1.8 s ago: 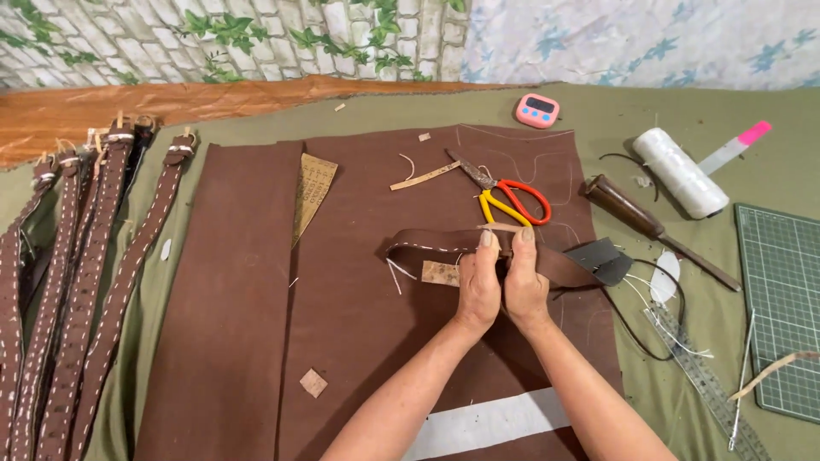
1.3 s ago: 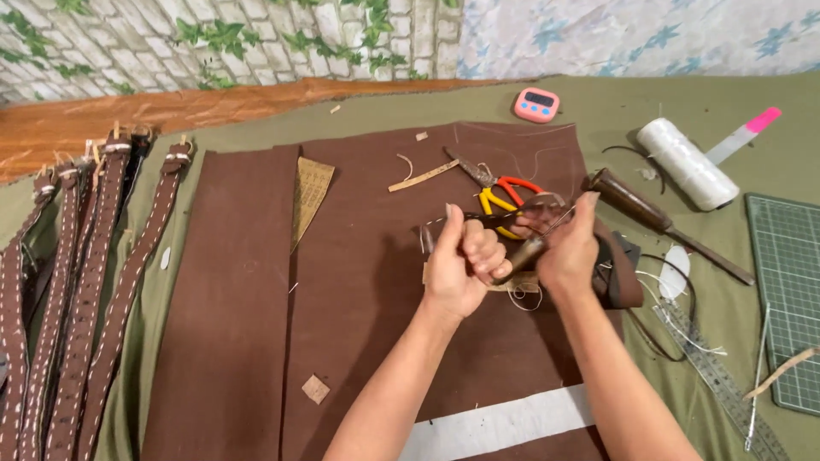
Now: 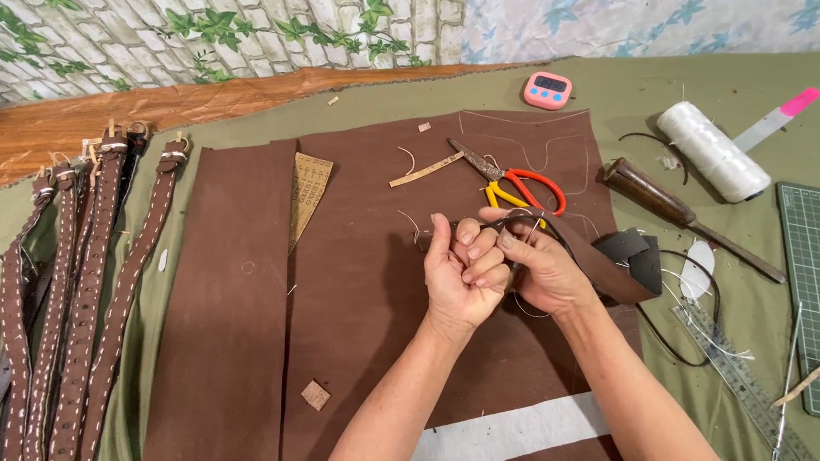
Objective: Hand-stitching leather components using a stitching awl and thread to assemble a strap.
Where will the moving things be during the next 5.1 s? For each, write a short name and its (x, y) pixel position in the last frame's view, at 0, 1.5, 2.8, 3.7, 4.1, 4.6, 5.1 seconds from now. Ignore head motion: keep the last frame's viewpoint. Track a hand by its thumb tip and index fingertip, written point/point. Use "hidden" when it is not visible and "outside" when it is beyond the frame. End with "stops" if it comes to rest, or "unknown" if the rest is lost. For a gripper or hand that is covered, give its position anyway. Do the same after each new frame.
brown leather strap with white stitching thread: (536, 218) (522, 229) (471, 179) (466, 188) stops
stitching awl with light wooden handle: (516, 266) (508, 302) (484, 249) (483, 235) (485, 234) (483, 249) (485, 241)
left hand: (434, 216)/(462, 242) (508, 236)/(499, 210) (452, 208)/(445, 200) (440, 208)/(433, 206) (446, 211)/(439, 208) (439, 207)/(430, 204) (441, 209)/(432, 206)
right hand: (494, 235)/(483, 209) (474, 275)/(481, 270) (486, 235)/(480, 245) (479, 250)/(483, 225) (483, 246)/(489, 226) (490, 238)/(465, 248) (477, 255)/(484, 229)

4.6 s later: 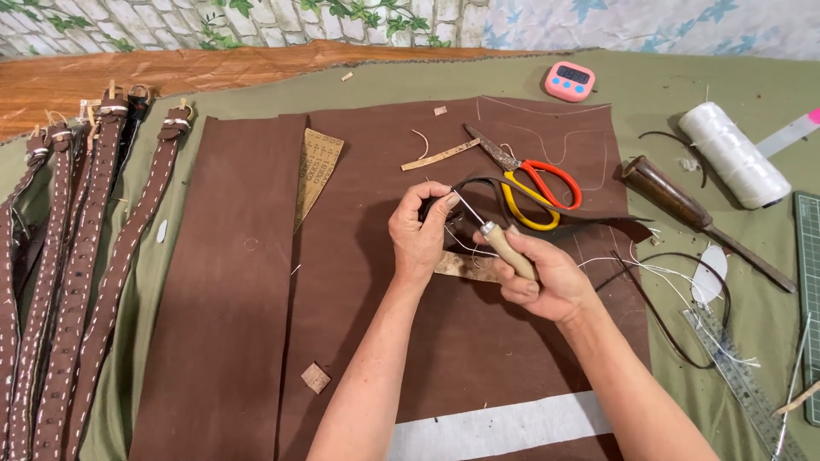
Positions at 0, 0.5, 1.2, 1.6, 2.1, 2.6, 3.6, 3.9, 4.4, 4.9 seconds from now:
brown leather strap with white stitching thread: (487, 179) (489, 178) (503, 193) (548, 229) (540, 226) (499, 229) (483, 204) stops
stitching awl with light wooden handle: (500, 241) (501, 233) (495, 230) (495, 230) (495, 231) (494, 231) (486, 230) (486, 237) (486, 246) (487, 245)
left hand: (457, 195)/(448, 191) (459, 197)/(450, 194) (485, 206)/(476, 204) (534, 246)/(539, 244) (536, 238)/(545, 235) (482, 205)/(480, 195) (460, 202)/(459, 196) stops
right hand: (508, 230)/(480, 239) (491, 247)/(502, 220) (499, 238)/(498, 215) (591, 202)/(512, 192) (549, 202)/(512, 211) (517, 204)/(495, 238) (481, 244)/(494, 227) (484, 242)/(477, 239) (482, 256)/(480, 253) (481, 260)/(495, 238)

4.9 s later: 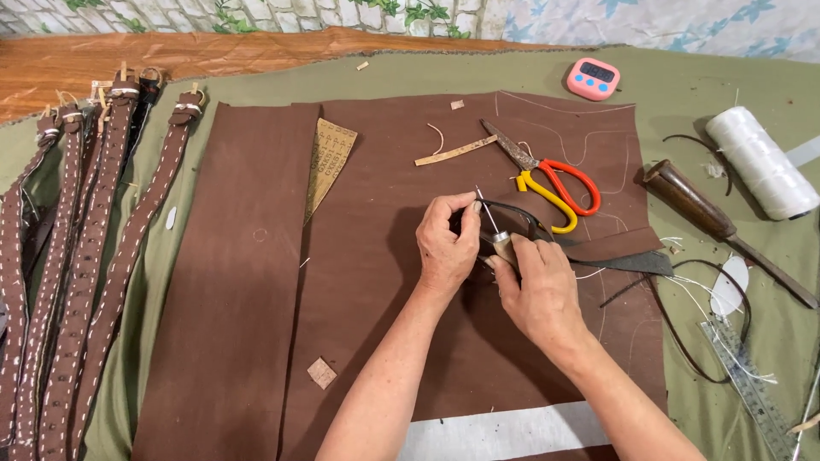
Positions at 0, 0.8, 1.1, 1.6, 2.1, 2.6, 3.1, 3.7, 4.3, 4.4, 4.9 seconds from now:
brown leather strap with white stitching thread: (506, 209) (507, 208) (503, 211) (504, 199) (510, 233) (504, 245) (472, 285) (492, 245) (485, 235) (484, 235) (493, 211)
stitching awl with light wooden handle: (504, 246) (504, 256) (501, 248) (517, 247) (559, 254) (559, 253) (538, 271) (547, 252) (536, 253) (533, 253) (527, 251)
left hand: (474, 202)/(472, 197) (471, 200)/(469, 195) (470, 200)/(469, 194) (477, 198)/(482, 196) (482, 232)/(497, 216) (482, 217)/(489, 220) (483, 206)/(485, 211) (479, 214)/(475, 223) (464, 191)/(469, 202) (464, 197)/(472, 183) (489, 215)/(488, 206)
right hand: (497, 261)/(512, 240) (499, 258)/(498, 261) (491, 264)/(510, 254) (510, 260)/(505, 240) (552, 238)/(545, 248) (551, 248)/(547, 249) (527, 263)/(524, 276) (547, 231)/(543, 267) (533, 235)/(531, 264) (528, 234)/(527, 267) (525, 231)/(521, 258)

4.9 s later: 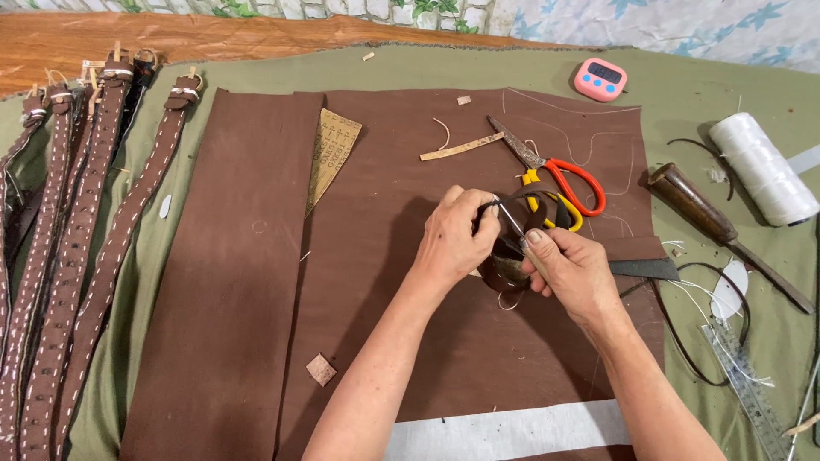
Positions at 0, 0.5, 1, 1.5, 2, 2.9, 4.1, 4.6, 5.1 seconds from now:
brown leather strap with white stitching thread: (497, 207) (513, 207) (489, 193) (495, 199) (501, 188) (503, 174) (500, 171) (505, 171) (507, 166)
stitching awl with light wooden handle: (530, 248) (517, 260) (495, 238) (509, 238) (511, 242) (513, 244) (509, 253) (510, 254) (518, 247)
left hand: (493, 212)/(492, 202) (487, 203)/(485, 197) (455, 191)/(456, 191) (465, 196)/(461, 201) (468, 198)/(462, 199) (471, 202)/(489, 188) (468, 200)/(484, 180) (475, 203)/(491, 184) (479, 204)/(495, 180)
right hand: (529, 229)/(525, 256) (522, 231)/(503, 252) (504, 254)/(497, 265) (507, 253)/(501, 242) (522, 238)/(499, 250) (517, 244)/(500, 252) (515, 241)/(495, 262) (513, 244)/(502, 260) (500, 262)/(522, 228)

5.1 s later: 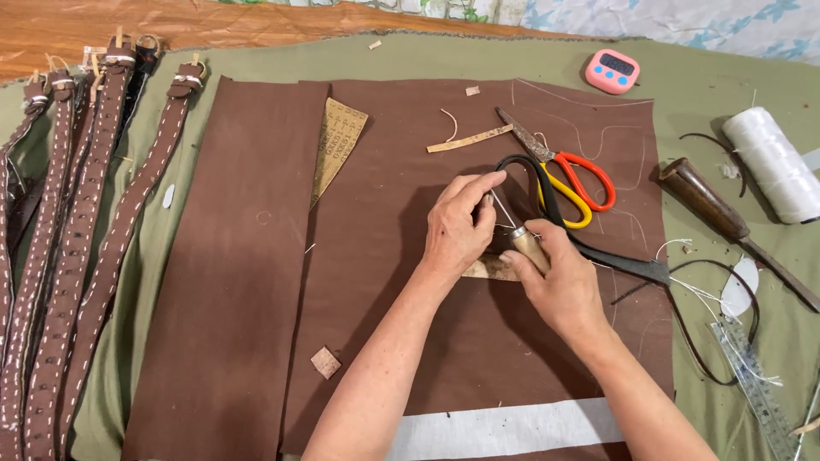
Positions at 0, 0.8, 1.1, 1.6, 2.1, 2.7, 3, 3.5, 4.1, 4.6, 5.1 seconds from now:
brown leather strap with white stitching thread: (518, 160) (478, 143) (510, 153) (510, 156) (515, 158) (524, 168) (518, 165) (511, 158) (512, 157) (514, 157) (523, 165)
stitching awl with light wooden handle: (525, 243) (512, 249) (558, 234) (541, 243) (538, 244) (556, 230) (555, 228) (545, 238) (543, 237) (541, 237) (551, 231)
left hand: (487, 198)/(505, 174) (445, 181)/(456, 153) (494, 195)/(495, 157) (492, 192)/(484, 156) (503, 195)/(498, 159) (514, 208)/(513, 176) (508, 203)/(506, 174) (498, 195)/(490, 166) (502, 194)/(494, 167) (506, 199)/(498, 170) (515, 209)/(515, 190)
right hand: (508, 258)/(531, 224) (504, 263)/(511, 243) (544, 238)/(551, 223) (523, 246)/(532, 232) (521, 248)/(530, 235) (545, 229)/(552, 223) (542, 230)/(543, 220) (530, 243)/(537, 232) (529, 240)/(536, 233) (526, 243)/(535, 233) (537, 233)/(548, 223)

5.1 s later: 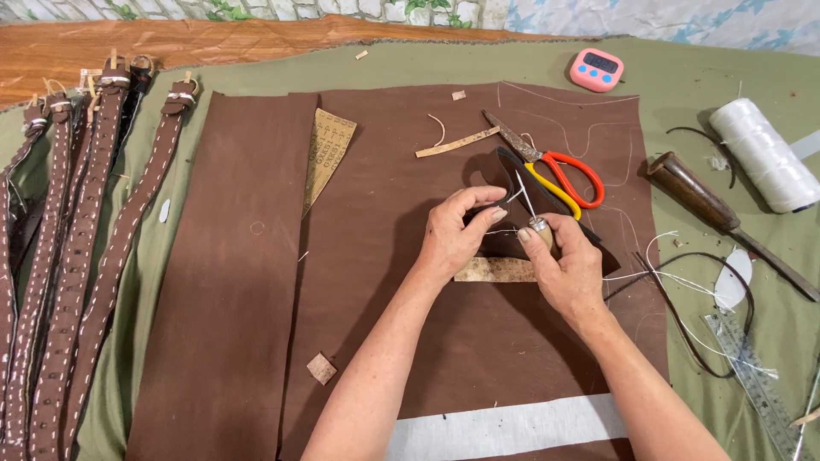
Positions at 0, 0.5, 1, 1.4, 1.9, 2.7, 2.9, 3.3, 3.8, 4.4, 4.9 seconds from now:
brown leather strap with white stitching thread: (509, 166) (506, 168) (512, 173) (521, 181) (519, 185) (514, 213) (511, 209) (502, 210) (487, 186) (471, 171) (497, 215)
stitching awl with light wooden handle: (541, 230) (545, 229) (553, 224) (567, 216) (562, 214) (579, 206) (562, 213) (542, 225) (548, 231) (573, 231) (564, 237)
left hand: (503, 211)/(502, 192) (497, 205)/(500, 196) (504, 211)/(505, 199) (520, 227)/(517, 210) (513, 236)/(510, 216) (511, 236)/(507, 222) (498, 236)/(499, 214) (504, 227)/(499, 214) (480, 202)/(479, 193) (461, 184)/(464, 181) (494, 205)/(501, 206)
right hand: (526, 233)/(537, 223) (535, 229)/(540, 223) (544, 224)/(547, 216) (556, 214)/(560, 207) (551, 215)/(559, 204) (569, 207)/(577, 197) (550, 214)/(553, 205) (529, 230)/(535, 215) (535, 238)/(545, 222) (556, 232)/(557, 234) (532, 229)/(541, 228)

